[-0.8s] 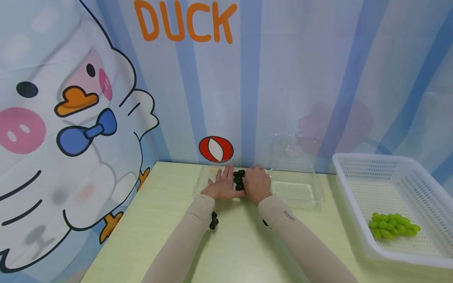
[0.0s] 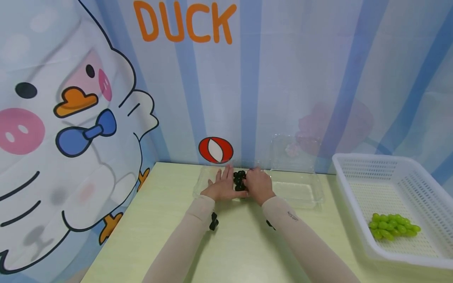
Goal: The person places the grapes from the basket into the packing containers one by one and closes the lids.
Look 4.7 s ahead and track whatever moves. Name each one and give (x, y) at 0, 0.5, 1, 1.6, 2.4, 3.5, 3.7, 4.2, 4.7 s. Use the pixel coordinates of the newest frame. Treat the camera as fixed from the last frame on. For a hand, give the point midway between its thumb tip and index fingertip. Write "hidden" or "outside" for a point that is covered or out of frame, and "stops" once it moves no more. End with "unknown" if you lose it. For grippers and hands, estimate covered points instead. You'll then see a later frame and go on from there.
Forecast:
right hand: (245, 177) (246, 179) (245, 178) (245, 178) (248, 173) (258, 167) (261, 167) (267, 167) (277, 165)

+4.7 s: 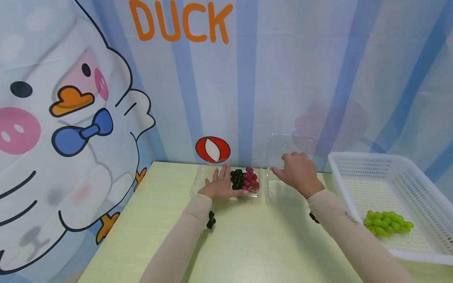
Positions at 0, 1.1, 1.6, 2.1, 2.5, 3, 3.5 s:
right hand: (274, 164) (298, 163) (311, 163) (320, 163) (329, 165) (339, 171) (348, 180)

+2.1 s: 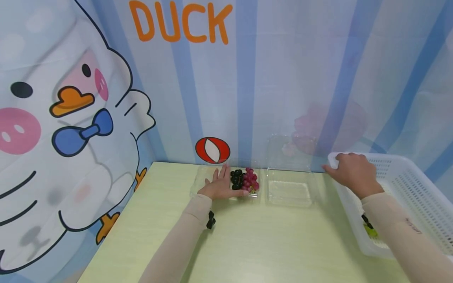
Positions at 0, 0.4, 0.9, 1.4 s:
right hand: (320, 163) (329, 165) (339, 172) (348, 180)

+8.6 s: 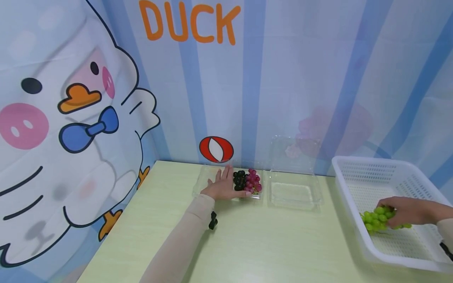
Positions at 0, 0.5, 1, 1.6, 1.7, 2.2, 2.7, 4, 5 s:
bunch of green grapes: (381, 219) (380, 217) (380, 212) (382, 207) (382, 203) (383, 198) (384, 193) (366, 182) (348, 178)
right hand: (367, 213) (368, 209) (371, 203) (374, 197) (375, 195) (378, 191) (378, 186) (360, 176) (343, 171)

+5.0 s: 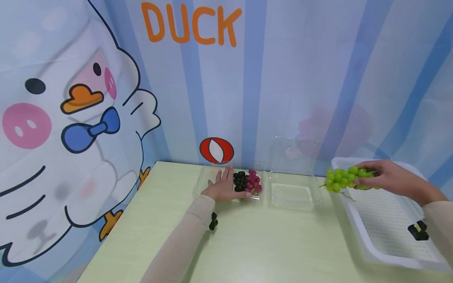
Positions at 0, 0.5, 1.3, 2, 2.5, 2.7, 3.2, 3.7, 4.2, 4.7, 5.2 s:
bunch of green grapes: (348, 178) (337, 180) (332, 172) (318, 176) (311, 178) (308, 178) (304, 176) (299, 176) (293, 179) (291, 182) (290, 186)
right hand: (342, 172) (332, 172) (328, 166) (315, 169) (307, 172) (305, 171) (302, 169) (297, 168) (291, 172) (289, 175) (288, 179)

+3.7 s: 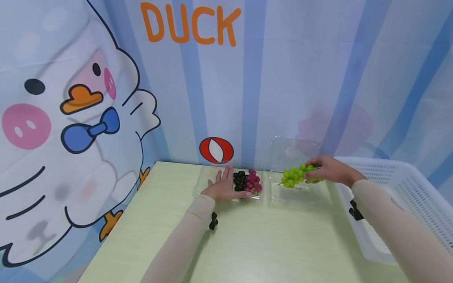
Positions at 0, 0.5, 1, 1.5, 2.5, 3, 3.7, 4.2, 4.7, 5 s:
bunch of green grapes: (299, 175) (293, 179) (291, 182) (290, 185) (291, 188) stops
right hand: (296, 168) (291, 171) (289, 175) (288, 178) (289, 184) (290, 187) (291, 190) (291, 188) (293, 190) (294, 190)

